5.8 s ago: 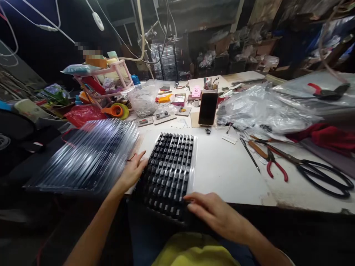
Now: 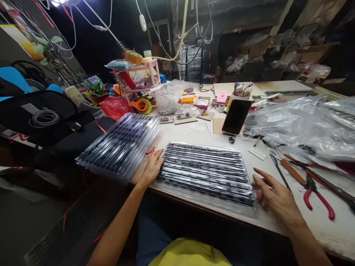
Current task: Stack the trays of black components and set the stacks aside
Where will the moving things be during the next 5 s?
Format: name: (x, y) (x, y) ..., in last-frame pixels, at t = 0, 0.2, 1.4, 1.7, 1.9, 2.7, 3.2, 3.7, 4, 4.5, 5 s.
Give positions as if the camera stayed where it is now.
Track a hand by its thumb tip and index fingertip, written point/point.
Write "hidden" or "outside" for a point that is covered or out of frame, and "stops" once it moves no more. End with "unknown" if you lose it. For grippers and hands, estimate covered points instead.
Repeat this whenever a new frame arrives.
tray of black components: (205, 176) (206, 175) (211, 213) (218, 167) (204, 174) stops
clear ribbed plastic tray: hidden hidden hidden (219, 161) (205, 172) (206, 173) (206, 173) (206, 173) (206, 173) (206, 173) (204, 169)
left hand: (163, 157)/(165, 149) (168, 158)/(170, 150) (152, 195)/(162, 180) (152, 155)/(155, 156) (163, 147)/(162, 156) (193, 163)/(193, 151) (198, 166)/(196, 151) (200, 167)/(196, 152) (199, 162)/(195, 149) (191, 159)/(193, 148) (163, 164)/(164, 156)
right hand: (252, 172)/(252, 167) (248, 171)/(247, 163) (275, 230)/(256, 206) (275, 167)/(267, 174) (247, 162)/(246, 171) (216, 157)/(213, 157) (205, 167)/(202, 154) (207, 155)/(204, 155) (223, 157)/(215, 151) (235, 166)/(230, 156) (245, 173)/(245, 164)

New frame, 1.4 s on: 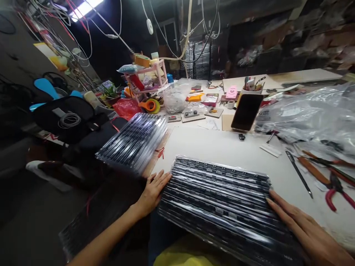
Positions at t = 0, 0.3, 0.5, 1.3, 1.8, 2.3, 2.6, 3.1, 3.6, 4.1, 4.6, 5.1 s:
tray of black components: (219, 210) (226, 164) (212, 171) stops
clear ribbed plastic tray: hidden (226, 158) (213, 169) (214, 171) (214, 171) (214, 171) (214, 171) (214, 171) (212, 167) (253, 119) (274, 127) (222, 132)
left hand: (161, 190)/(171, 176) (161, 152)/(165, 154) (172, 146)/(171, 154) (201, 161)/(201, 149) (206, 164)/(204, 149) (208, 165)/(204, 151) (207, 161)/(203, 147) (199, 157)/(201, 147) (172, 161)/(172, 154) (154, 154)/(159, 147) (245, 174)/(247, 166) (165, 132)/(168, 132)
right hand: (290, 231)/(267, 205) (288, 164)/(280, 173) (257, 160)/(258, 170) (225, 156)/(222, 156) (214, 164)/(210, 152) (215, 154)/(213, 154) (232, 155)/(223, 150) (245, 165)/(240, 154) (255, 172)/(257, 163) (311, 162)/(305, 148) (307, 196)/(287, 176) outside/(321, 139)

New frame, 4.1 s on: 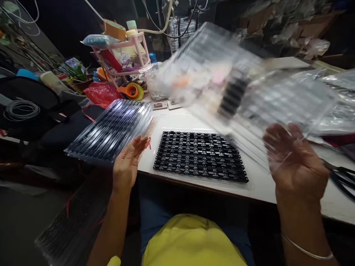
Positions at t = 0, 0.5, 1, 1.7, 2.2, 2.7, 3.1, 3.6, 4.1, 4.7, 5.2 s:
clear ribbed plastic tray: (241, 100) (264, 107) (211, 114) (199, 146) (202, 141) (202, 134) (198, 152) (200, 155) stops
left hand: (137, 144)/(143, 136) (234, 157)/(235, 148) (147, 118)/(152, 119) (158, 132)/(156, 140) (156, 128)/(156, 135) (154, 127)/(156, 132) (158, 143)/(159, 142) (191, 152)/(187, 137) (192, 153)/(188, 138) (195, 144)/(188, 140) (193, 146)/(191, 137)
right hand: (291, 140)/(287, 127) (286, 171)/(269, 154) (343, 126)/(302, 117) (250, 147)/(245, 144) (259, 137)/(251, 140) (262, 140)/(254, 132) (248, 161)/(245, 156) (210, 158)/(208, 140) (208, 159)/(207, 141) (211, 157)/(208, 145) (207, 159)/(204, 144)

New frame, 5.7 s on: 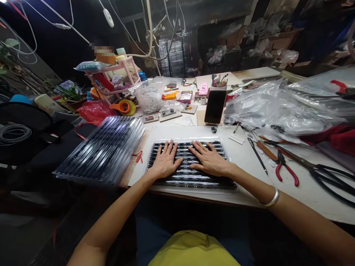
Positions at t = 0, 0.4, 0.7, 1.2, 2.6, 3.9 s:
left hand: (182, 158)/(177, 143) (160, 149)/(163, 143) (166, 152)/(173, 148) (168, 151)/(172, 148) (187, 165)/(184, 149) (191, 169)/(183, 149)
right hand: (189, 166)/(189, 148) (186, 160)/(188, 146) (182, 154)/(185, 146) (181, 146)/(181, 146) (206, 159)/(205, 144) (212, 158)/(204, 149)

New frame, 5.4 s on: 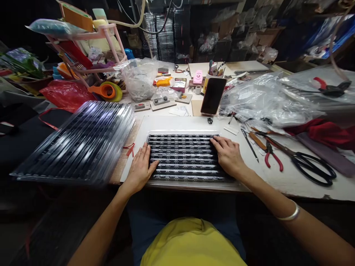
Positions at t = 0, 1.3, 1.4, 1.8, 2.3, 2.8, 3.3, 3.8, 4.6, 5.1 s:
tray of black components: (186, 157) (195, 147) (194, 153) (192, 159) stops
clear ribbed plastic tray: (186, 156) (195, 148) (194, 156) (192, 161) stops
left hand: (156, 160)/(151, 145) (141, 127)/(145, 132) (146, 131)/(148, 139) (159, 140)/(157, 134) (185, 152)/(176, 134) (184, 150)/(178, 136) (181, 150)/(181, 136) (182, 148)/(179, 133) (194, 158)/(198, 148) (197, 161)/(199, 145)
right hand: (220, 147)/(211, 139) (237, 134)/(236, 138) (230, 138)/(232, 145) (218, 146)/(219, 142) (187, 147)/(186, 134) (186, 147)/(185, 136) (194, 153)/(189, 143) (196, 148)/(190, 139) (228, 149)/(224, 138) (213, 152)/(208, 142)

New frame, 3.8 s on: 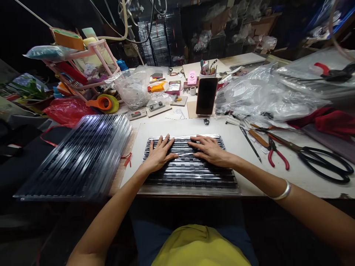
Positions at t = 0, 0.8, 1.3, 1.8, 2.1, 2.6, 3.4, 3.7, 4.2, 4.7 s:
tray of black components: (187, 163) (187, 163) (187, 163) (187, 163) (187, 163) (187, 163) (187, 163) (183, 168) (242, 221) outside
clear ribbed plastic tray: (187, 165) (187, 165) (187, 165) (187, 165) (187, 165) (187, 165) (187, 165) (183, 169) (245, 225) outside
left hand: (177, 153)/(175, 138) (190, 164)/(194, 153) (192, 167)/(194, 149) (159, 164)/(162, 152) (161, 166)/(166, 155) (153, 162)/(152, 149) (173, 158)/(169, 143) (151, 154)/(150, 144) (194, 162)/(197, 149) outside/(271, 237)
right hand: (192, 153)/(186, 143) (224, 152)/(220, 140) (209, 156)/(204, 145) (192, 164)/(184, 151) (192, 166)/(182, 156) (184, 174)/(179, 156) (192, 152)/(191, 137) (212, 159)/(212, 146) outside/(305, 249) outside/(353, 259)

